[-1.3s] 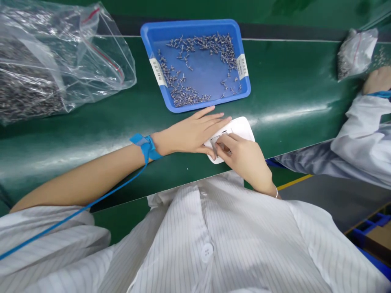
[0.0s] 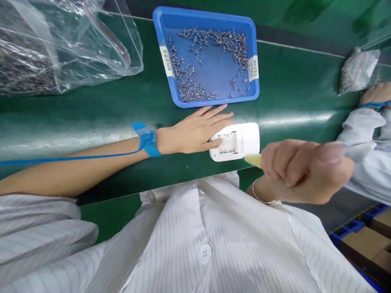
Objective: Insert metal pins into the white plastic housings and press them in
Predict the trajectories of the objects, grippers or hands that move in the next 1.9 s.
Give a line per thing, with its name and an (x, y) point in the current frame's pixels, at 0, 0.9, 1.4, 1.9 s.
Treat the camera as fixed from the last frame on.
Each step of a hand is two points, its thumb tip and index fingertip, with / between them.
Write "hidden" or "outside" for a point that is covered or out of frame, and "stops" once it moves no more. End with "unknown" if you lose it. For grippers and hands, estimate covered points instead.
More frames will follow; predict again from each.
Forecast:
yellow-tipped pressing tool: (257, 160) (225, 130) (222, 146) (268, 143)
left hand: (225, 144)/(236, 123) (221, 139)/(231, 122) (223, 142)/(233, 123) (235, 149)/(241, 122)
right hand: (325, 141)/(269, 177) (256, 108)/(217, 118) (215, 178)/(227, 177) (244, 141)/(241, 149)

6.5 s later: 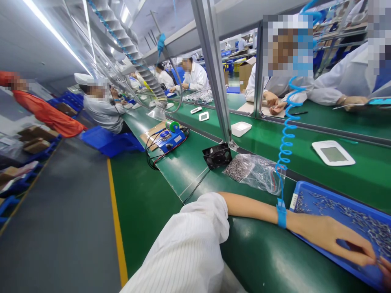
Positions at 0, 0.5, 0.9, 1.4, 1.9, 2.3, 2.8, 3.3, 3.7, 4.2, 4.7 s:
left hand: (350, 266)/(369, 271) (378, 249)/(376, 260) (373, 268)/(370, 265) (366, 248)/(357, 255) (367, 250)/(356, 255) (370, 253)/(355, 256) (369, 256)/(353, 255) (368, 257)/(351, 254) (370, 258)/(356, 255) (368, 259)/(359, 255) (366, 259)/(359, 255)

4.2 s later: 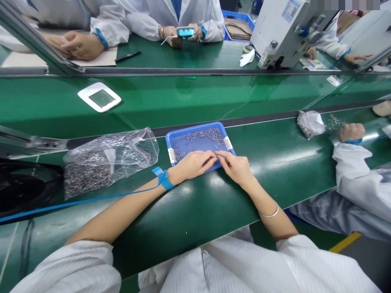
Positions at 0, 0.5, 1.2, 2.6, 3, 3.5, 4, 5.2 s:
left hand: (215, 160)/(214, 160) (215, 160)/(214, 160) (216, 160)/(216, 158) (216, 159)/(219, 155) (214, 158)/(218, 155) (213, 157)/(214, 155) (209, 152)/(213, 145) (209, 148)/(214, 144)
right hand: (220, 158)/(216, 153) (220, 158)/(216, 153) (220, 156)/(217, 152) (224, 154)/(224, 151) stops

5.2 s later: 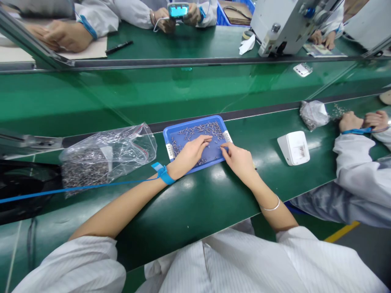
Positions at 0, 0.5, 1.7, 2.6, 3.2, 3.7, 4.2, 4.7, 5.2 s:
left hand: (208, 143)/(213, 138) (206, 143)/(210, 139) (198, 136)/(198, 133) (198, 136)/(197, 134) (195, 132)/(198, 130) (197, 138)/(202, 140) (200, 148)/(206, 151) (202, 156)/(208, 156) (208, 158)/(207, 158)

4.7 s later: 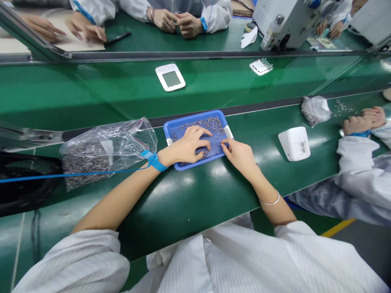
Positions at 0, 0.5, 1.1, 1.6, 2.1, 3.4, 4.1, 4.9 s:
left hand: (203, 151)/(209, 151) (209, 153)/(207, 153) (212, 149)/(207, 145) (210, 145)/(207, 145) (207, 147)/(210, 145) (184, 127)/(192, 119) (181, 120)/(189, 120) (182, 133)/(187, 135)

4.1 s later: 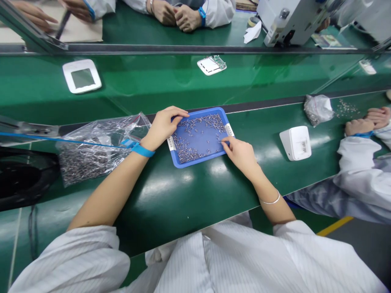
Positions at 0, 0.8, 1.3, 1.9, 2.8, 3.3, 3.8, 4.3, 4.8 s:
left hand: (181, 117)/(190, 117) (182, 130)/(188, 132) (173, 131)/(185, 131) (174, 132)/(187, 132) (184, 137)/(182, 135) (190, 138)/(183, 133) (189, 132)/(184, 130) (191, 116)/(188, 113) (210, 138)/(204, 134)

